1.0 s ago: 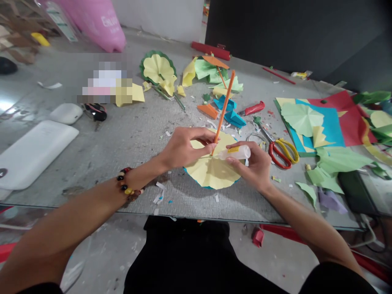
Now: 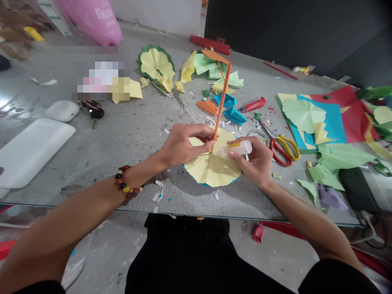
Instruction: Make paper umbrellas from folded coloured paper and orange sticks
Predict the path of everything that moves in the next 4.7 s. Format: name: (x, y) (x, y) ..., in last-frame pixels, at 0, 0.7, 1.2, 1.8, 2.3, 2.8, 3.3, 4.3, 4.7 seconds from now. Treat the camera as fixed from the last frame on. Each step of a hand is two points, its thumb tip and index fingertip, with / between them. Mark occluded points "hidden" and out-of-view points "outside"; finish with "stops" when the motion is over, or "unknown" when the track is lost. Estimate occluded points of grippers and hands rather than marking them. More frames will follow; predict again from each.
small clear glue bottle with yellow label: (238, 148) (240, 146) (238, 151) (234, 156) (234, 160) (235, 160) (236, 158) (237, 157) (238, 154)
right hand: (228, 154)/(233, 144) (231, 150)/(236, 142) (227, 159)/(232, 147) (223, 165)/(227, 150) (223, 169)/(228, 152) (223, 169)/(229, 151) (224, 166)/(231, 150) (225, 165)/(231, 151) (226, 161)/(232, 149)

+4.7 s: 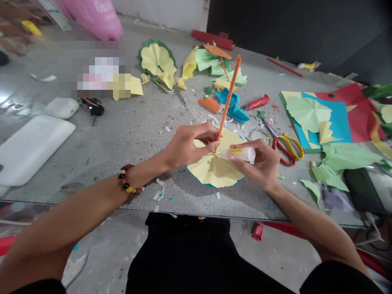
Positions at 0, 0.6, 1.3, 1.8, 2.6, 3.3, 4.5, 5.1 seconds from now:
yellow and blue paper umbrella with orange stick: (215, 155) (215, 155) (217, 154) (217, 153) (224, 136) (225, 141) (217, 125) (218, 128)
small clear glue bottle with yellow label: (241, 154) (243, 149) (254, 141) (268, 140) (272, 124) (272, 134) (269, 139) (269, 139)
left hand: (219, 145)/(222, 139) (220, 145)/(222, 140) (219, 146)/(223, 141) (217, 149)/(219, 145) (218, 143)/(223, 142) (217, 147)/(224, 145) (211, 127)/(212, 123) (212, 133)/(214, 130)
right hand: (229, 161)/(235, 148) (231, 154)/(239, 146) (239, 144)/(245, 137) (250, 141)/(257, 136) (264, 127)/(255, 126) (245, 142)/(260, 123) (291, 147)/(287, 148) (266, 143)/(260, 142)

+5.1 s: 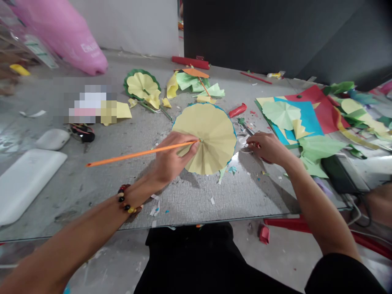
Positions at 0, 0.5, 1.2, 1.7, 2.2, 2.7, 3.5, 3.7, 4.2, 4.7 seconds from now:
yellow and blue paper umbrella with orange stick: (202, 140) (205, 139) (212, 150) (212, 149) (212, 150) (214, 149) (214, 149) (214, 149) (214, 149) (211, 146)
left hand: (196, 145)/(198, 142) (199, 149)/(202, 147) (208, 163)/(212, 160) (207, 164)/(215, 160) (208, 164)/(216, 162) (208, 164)/(215, 162) (207, 165)/(217, 162) (207, 163)/(217, 161) (207, 164)/(216, 162) (206, 161)/(212, 156)

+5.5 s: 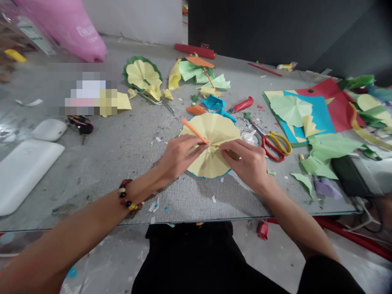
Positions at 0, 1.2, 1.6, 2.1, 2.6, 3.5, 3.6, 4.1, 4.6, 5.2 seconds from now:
right hand: (228, 148)/(220, 152) (219, 151)/(215, 150) (219, 151)/(215, 151) (221, 151)/(217, 151) (221, 152)/(217, 152) (219, 152)/(215, 152) (220, 152)/(216, 152) (213, 151)/(210, 151) (212, 151)/(210, 153) (222, 145)/(216, 145)

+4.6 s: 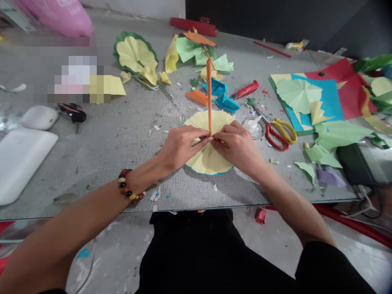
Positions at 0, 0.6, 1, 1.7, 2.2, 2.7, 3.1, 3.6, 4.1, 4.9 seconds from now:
yellow and blue paper umbrella with orange stick: (211, 140) (209, 137) (203, 121) (212, 132) (214, 135) (219, 125) (215, 130) (215, 131) (217, 130) (213, 132)
left hand: (211, 139)/(211, 138) (209, 136)/(208, 135) (196, 114)/(196, 119) (211, 134)/(204, 130) (211, 139)/(206, 134) (208, 131)/(193, 137) (204, 131)/(210, 133) (202, 136)/(216, 133) (203, 137)/(216, 133) (205, 137)/(212, 134)
right hand: (213, 139)/(211, 142) (224, 132)/(218, 133) (249, 126)/(243, 121) (221, 138)/(216, 139) (223, 140)/(218, 142) (227, 130)/(223, 131) (223, 135)/(219, 135) (220, 136)/(218, 137) (222, 135)/(218, 136) (218, 138)/(217, 138)

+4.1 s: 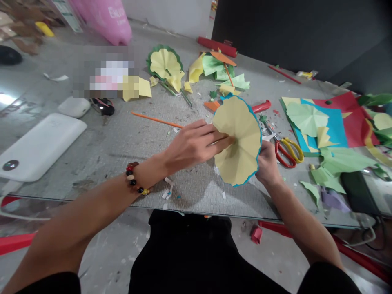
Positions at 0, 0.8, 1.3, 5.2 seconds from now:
yellow and blue paper umbrella with orange stick: (236, 140) (232, 142) (232, 142) (231, 147)
left hand: (223, 145)/(236, 143) (225, 145)/(231, 143) (224, 145)/(228, 142) (229, 149)/(227, 145)
right hand: (240, 146)/(234, 146) (236, 148)/(233, 148) (238, 145)/(235, 143) (235, 149)/(227, 152)

